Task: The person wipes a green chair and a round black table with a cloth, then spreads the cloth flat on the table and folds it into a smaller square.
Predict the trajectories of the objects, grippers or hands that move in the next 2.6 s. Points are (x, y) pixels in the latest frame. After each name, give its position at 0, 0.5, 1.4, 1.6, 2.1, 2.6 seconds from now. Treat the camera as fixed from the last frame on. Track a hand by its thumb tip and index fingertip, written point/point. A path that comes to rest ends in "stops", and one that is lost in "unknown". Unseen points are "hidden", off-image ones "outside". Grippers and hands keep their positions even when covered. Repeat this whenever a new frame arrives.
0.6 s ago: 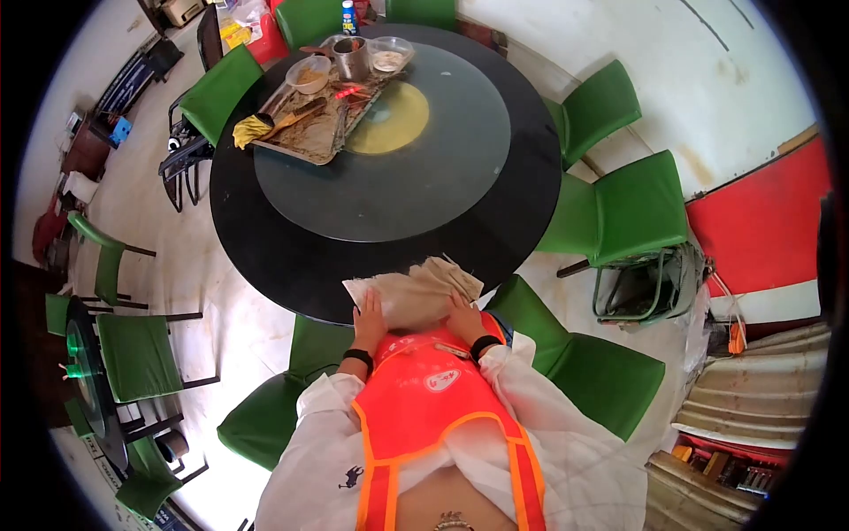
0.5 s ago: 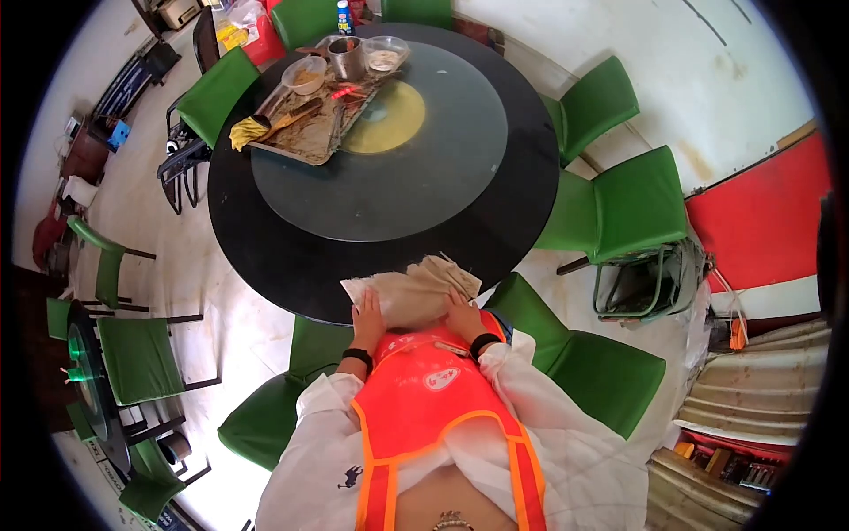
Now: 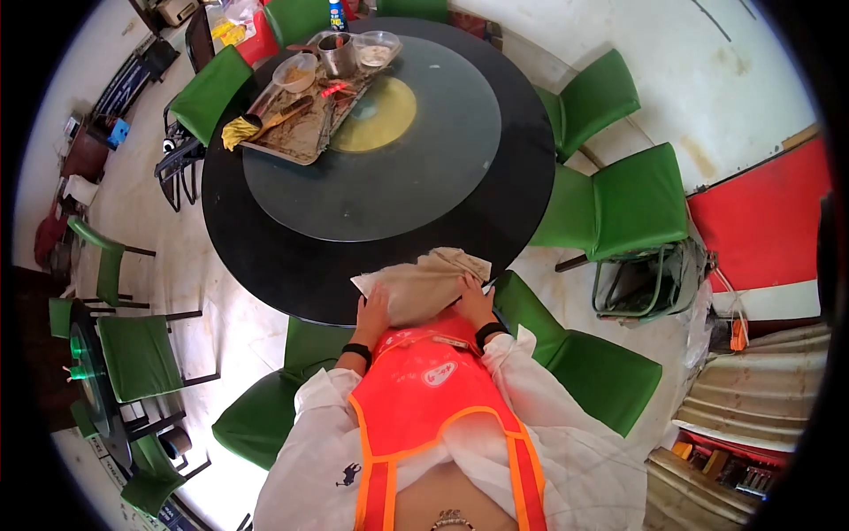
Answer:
beige cloth: (422, 287) (435, 276) (368, 291) (376, 287) stops
left hand: (384, 312)/(387, 288) (400, 306)/(400, 279) (361, 323)/(351, 304) (359, 317)/(348, 297) (359, 309)/(350, 286) (364, 317)/(350, 294)
right hand: (460, 302)/(461, 278) (475, 287)/(474, 263) (396, 305)/(381, 287) (418, 300)/(407, 284) (412, 254)/(398, 232) (392, 252)/(379, 220)

